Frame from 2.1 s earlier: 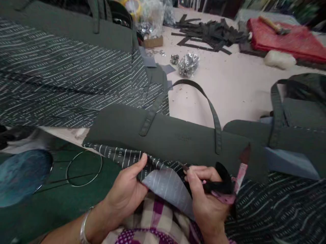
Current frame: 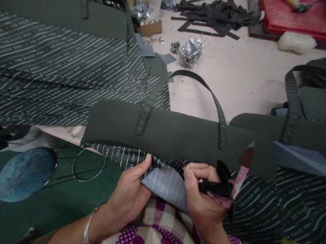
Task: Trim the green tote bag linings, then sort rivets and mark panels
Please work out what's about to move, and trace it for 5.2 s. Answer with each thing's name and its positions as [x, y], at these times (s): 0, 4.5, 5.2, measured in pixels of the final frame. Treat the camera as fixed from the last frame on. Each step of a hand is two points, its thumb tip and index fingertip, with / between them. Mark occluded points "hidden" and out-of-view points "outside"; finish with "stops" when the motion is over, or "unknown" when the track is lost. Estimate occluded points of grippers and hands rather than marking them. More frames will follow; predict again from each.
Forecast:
green patterned tote bag panel: [173, 152] [85, 36] [85, 36]
green patterned tote bag panel: [295, 176] [195, 159] [197, 149]
thread snips bunched with pink knife and black cloth: [222, 185] [248, 180] [248, 179]
left hand: [153, 155]/[163, 151] [155, 145]/[155, 149] [179, 143]/[185, 149]
right hand: [188, 169]/[189, 178] [215, 160]/[212, 168] [215, 161]/[214, 170]

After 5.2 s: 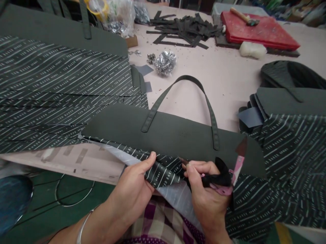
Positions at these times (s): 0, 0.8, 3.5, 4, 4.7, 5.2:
green patterned tote bag panel: [301, 129] [301, 129] outside hidden [146, 195] [164, 180]
thread snips bunched with pink knife and black cloth: [220, 180] [227, 184] hidden hidden [233, 189] [215, 187]
left hand: [159, 153]/[166, 158] [158, 155]/[166, 155] [295, 140]/[281, 147] outside [80, 188]/[80, 178] [133, 170]/[133, 164]
right hand: [192, 166]/[191, 175] [195, 169]/[196, 181] unknown

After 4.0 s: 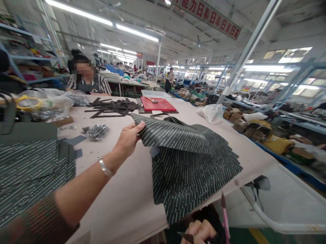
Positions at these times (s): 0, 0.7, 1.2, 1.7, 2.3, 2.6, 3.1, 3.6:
green patterned tote bag panel: [181, 136] outside [82, 234] [93, 223] [94, 226] [94, 227] [95, 227] [97, 227]
thread snips bunched with pink knife and black cloth: hidden [130, 207] [121, 214] [118, 216] [119, 219] [115, 223] [121, 218] [120, 219]
left hand: [147, 123]/[146, 126] outside outside [56, 237]/[63, 226] outside/[61, 233] outside/[61, 238] outside/[60, 237] outside/[59, 239]

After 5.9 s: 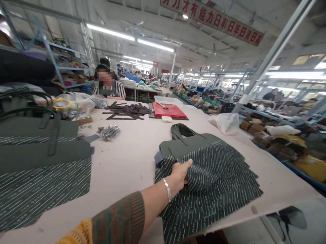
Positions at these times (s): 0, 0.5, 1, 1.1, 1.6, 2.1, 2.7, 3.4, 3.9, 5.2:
green patterned tote bag panel: [209, 163] [190, 137] [91, 239] outside [90, 217] [95, 210] [94, 210] [93, 214] stops
thread snips bunched with pink knife and black cloth: hidden hidden [162, 233] [143, 217] [126, 213] [126, 213] [124, 214] [128, 211] [125, 212] [128, 212]
left hand: [190, 161]/[190, 164] [167, 114]/[168, 116] outside outside [71, 222]/[76, 216] [78, 221]/[88, 216] [78, 222]/[89, 213] [76, 221]/[87, 212] [75, 222]/[89, 214] [74, 224]/[87, 216]

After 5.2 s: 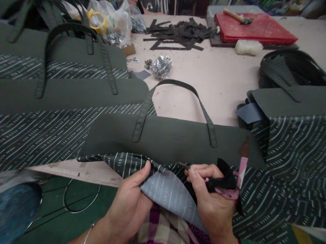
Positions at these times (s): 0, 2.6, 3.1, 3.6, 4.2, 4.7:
green patterned tote bag panel: [171, 161] [62, 103] stops
green patterned tote bag panel: [301, 132] outside [179, 153] [148, 188] [167, 168] [166, 163]
thread snips bunched with pink knife and black cloth: [226, 182] hidden hidden [228, 187] [216, 186] [209, 176]
left hand: [154, 162]/[163, 158] outside [103, 127]/[92, 120] [77, 184]/[74, 178] [142, 160]/[145, 157] [143, 163]/[143, 154]

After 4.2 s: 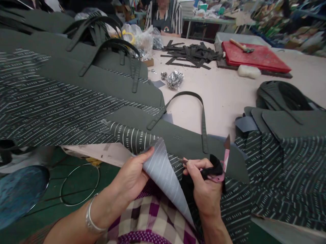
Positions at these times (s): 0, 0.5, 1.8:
thread snips bunched with pink knife and black cloth: [214, 171] [209, 164] [210, 169]
left hand: [155, 150]/[158, 147] [155, 152]/[155, 146] [155, 155]/[153, 154]
right hand: [191, 162]/[190, 171] [185, 158]/[186, 166] [186, 161]/[187, 170]

